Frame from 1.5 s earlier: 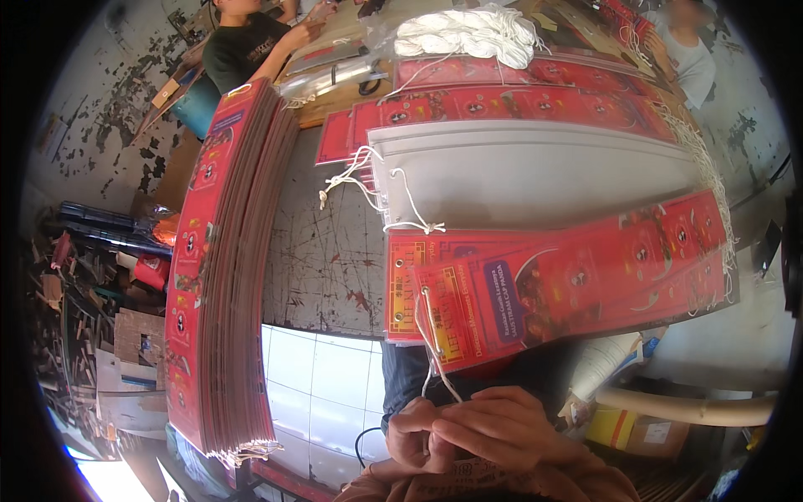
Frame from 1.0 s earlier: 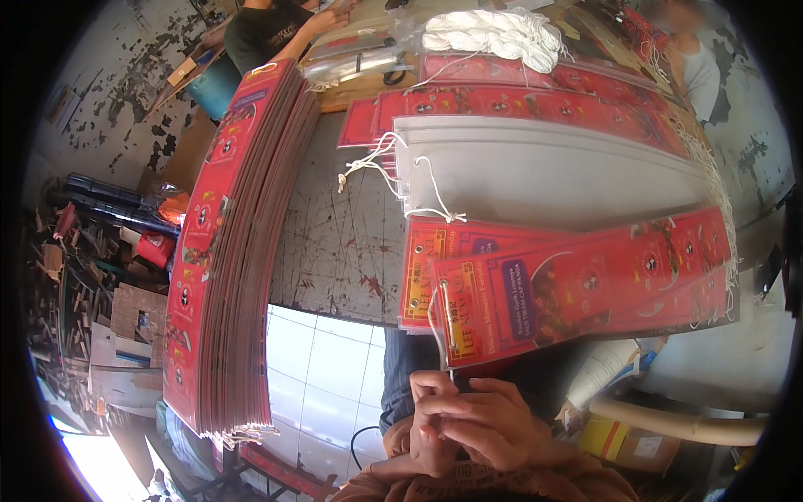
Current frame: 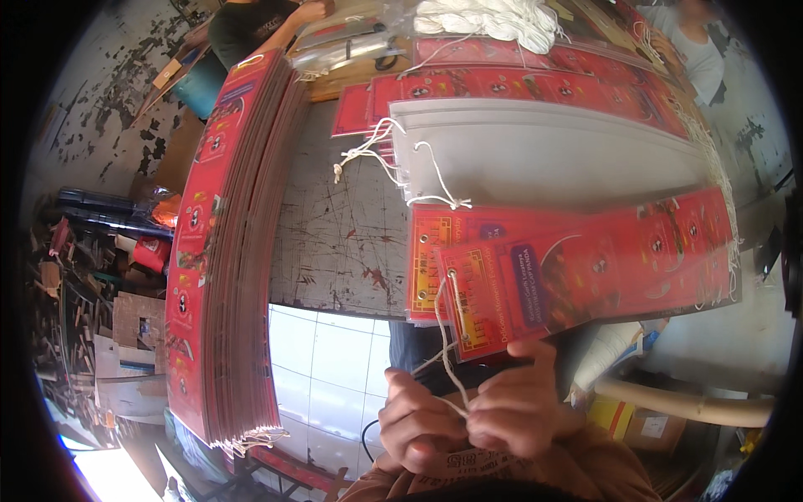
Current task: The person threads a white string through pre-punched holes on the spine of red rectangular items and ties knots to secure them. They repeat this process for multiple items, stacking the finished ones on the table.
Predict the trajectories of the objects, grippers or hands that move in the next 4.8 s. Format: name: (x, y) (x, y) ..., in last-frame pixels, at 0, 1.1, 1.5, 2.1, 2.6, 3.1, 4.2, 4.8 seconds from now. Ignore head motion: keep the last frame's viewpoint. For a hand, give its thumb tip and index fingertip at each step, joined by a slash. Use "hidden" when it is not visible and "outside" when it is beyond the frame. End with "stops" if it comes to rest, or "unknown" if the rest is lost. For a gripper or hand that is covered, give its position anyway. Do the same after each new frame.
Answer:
long red printed card: (605, 270) (599, 268) (604, 270) (601, 272) (599, 272) (600, 274) (606, 244) (601, 183)
white string: (447, 364) (439, 336) (434, 335) (458, 332) (429, 329) (448, 337) (470, 290) (481, 228)
left hand: (425, 460)/(451, 417) (458, 357)/(446, 341) (433, 344)/(427, 336) (457, 342)/(444, 332) (409, 328)/(401, 320) (451, 343)/(432, 340) (330, 309)/(330, 304) (347, 302)/(347, 298)
right hand: (462, 422)/(460, 416) (448, 344)/(455, 319) (447, 358)/(444, 335) (461, 346)/(463, 328) (462, 333)/(450, 313) (462, 338)/(452, 313) (581, 261)/(579, 234) (517, 161)/(529, 145)

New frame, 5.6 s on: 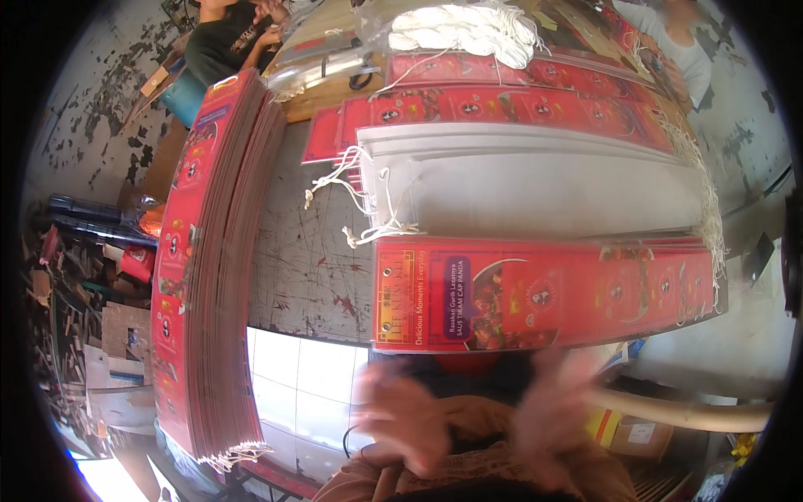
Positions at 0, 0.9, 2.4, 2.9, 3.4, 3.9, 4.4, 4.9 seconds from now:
long red printed card: (547, 294) (547, 294) (547, 294) (547, 294) (547, 294) (546, 298) (542, 312) (540, 311)
white string: hidden hidden hidden hidden (448, 454) (463, 392) (461, 395) (410, 388)
left hand: (349, 432)/(329, 411) (523, 400)/(514, 346) (499, 301)/(499, 267) (500, 302)/(501, 268) (443, 347)/(441, 331) (392, 340)/(364, 327) (367, 354)/(360, 337) (354, 353)/(362, 349)
right hand: (508, 380)/(548, 318) (518, 302)/(565, 234) (667, 335)/(675, 327) (662, 341)/(668, 340) (459, 443)/(447, 435) (477, 381)/(470, 372) (474, 385)/(468, 374) (438, 387)/(425, 374)

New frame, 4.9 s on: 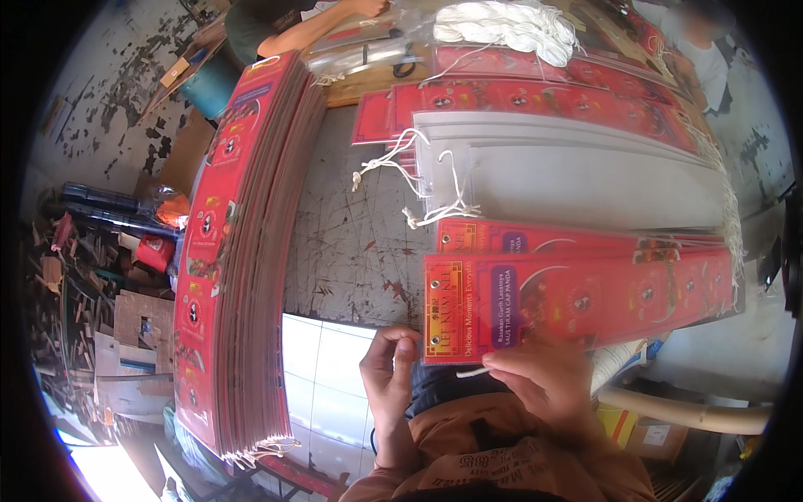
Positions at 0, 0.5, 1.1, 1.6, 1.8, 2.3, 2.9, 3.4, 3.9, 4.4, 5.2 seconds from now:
white string: (473, 373) (448, 339) (443, 350) (456, 356) (460, 355) (484, 348) (473, 345) (449, 314) (429, 321) (431, 312) (428, 307)
left hand: (407, 338)/(413, 335) (423, 347)/(425, 338) (427, 358)/(432, 343) (400, 345)/(404, 345) (373, 341)/(378, 346) (348, 334)/(357, 338) (338, 333)/(346, 335) (323, 348)/(321, 351) (362, 305)/(369, 308) (360, 308)/(355, 313) (421, 304)/(420, 286)
right hand: (499, 372)/(492, 357) (474, 355)/(464, 334) (464, 362)/(455, 340) (496, 373)/(503, 356) (550, 374)/(564, 362) (674, 313)/(646, 336) (660, 282)/(652, 319) (582, 295)/(572, 262) (469, 304)/(457, 283) (464, 309)/(454, 291) (446, 316)/(436, 292)

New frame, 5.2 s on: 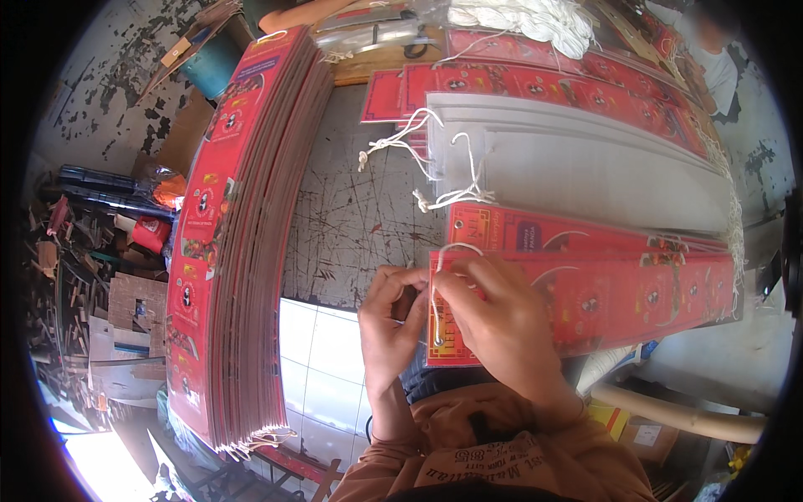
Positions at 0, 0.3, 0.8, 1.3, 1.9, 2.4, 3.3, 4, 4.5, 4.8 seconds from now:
long red printed card: (592, 304) (590, 301) (583, 309) (608, 297) (633, 309) (636, 302) (629, 290) stops
white string: (435, 295) (429, 292) (402, 294) (402, 280) (487, 362) (485, 346) (497, 330) (499, 331) (447, 341) (457, 313)
left hand: (427, 292)/(427, 273) (423, 290)/(426, 274) (407, 296)/(412, 284) (334, 307)/(335, 306) (488, 380)/(477, 385) (466, 362)/(450, 328) (473, 356)/(475, 316) (512, 364)/(510, 339) (434, 373)/(461, 382) (409, 375)/(435, 364)
right hand: (455, 306)/(447, 280) (447, 302)/(444, 286) (419, 342)/(421, 288) (465, 337)/(462, 289) (528, 404)/(534, 386) (515, 365)/(521, 361) (495, 364)/(509, 346) (512, 361)/(527, 346) (456, 411)/(461, 406) (460, 391)/(470, 377)

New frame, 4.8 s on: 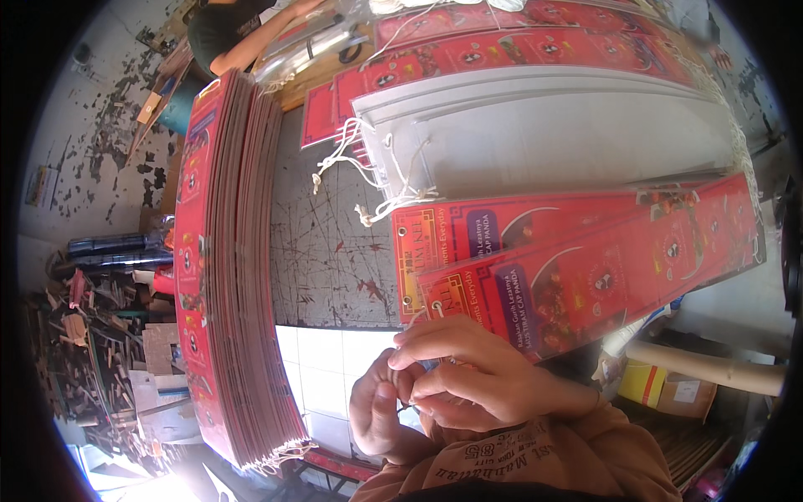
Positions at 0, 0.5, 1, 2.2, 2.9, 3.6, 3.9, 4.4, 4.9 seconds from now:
white string: (414, 324) (417, 363) (415, 345) (419, 341) (402, 335) (397, 333) (388, 337) (393, 334) (383, 332)
left hand: (378, 390)/(408, 374) (413, 368)/(405, 366) (419, 352)/(419, 350) (416, 347)/(406, 340) (368, 337)/(359, 336) (357, 339)/(353, 337) (349, 345)/(346, 342) (356, 341)/(350, 338) (339, 339)/(337, 335)
right hand: (421, 404)/(423, 393) (423, 371)/(424, 358) (424, 361)/(428, 343) (433, 352)/(427, 338) (443, 336)/(441, 328) (446, 334)/(437, 320) (422, 343)/(414, 320) (427, 337)/(433, 324) (429, 331)/(431, 316)

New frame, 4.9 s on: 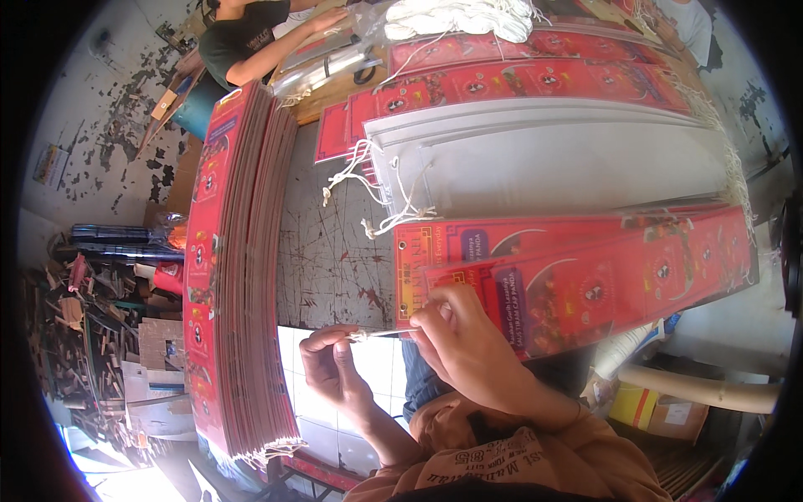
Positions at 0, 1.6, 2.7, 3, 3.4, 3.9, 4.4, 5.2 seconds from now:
long red printed card: (595, 286) (594, 291) (589, 316) (567, 191) (566, 165) (569, 155) (551, 172) (528, 159)
white string: (393, 217) (393, 217) (393, 217) (393, 217) (393, 217) (391, 222) (387, 228) (384, 232)
white string: (380, 334) (381, 343) (449, 359) (462, 254) (432, 186) (429, 188) (410, 209) (407, 212)
stack of white-backed cards: (537, 123) (537, 123) (537, 123) (537, 123) (537, 123) (544, 116) (540, 149) (512, 137)
left hand: (339, 338)/(338, 335) (346, 351)/(342, 350) outside outside outside (243, 373)/(263, 352) (353, 191)/(324, 148) (301, 139)/(344, 101)
right hand: (423, 336)/(425, 322) (409, 345)/(415, 335) (599, 337)/(593, 306) (623, 219)/(631, 195) (595, 166)/(556, 91) (596, 158)/(588, 94) (597, 175)/(593, 126) (574, 173)/(569, 120)

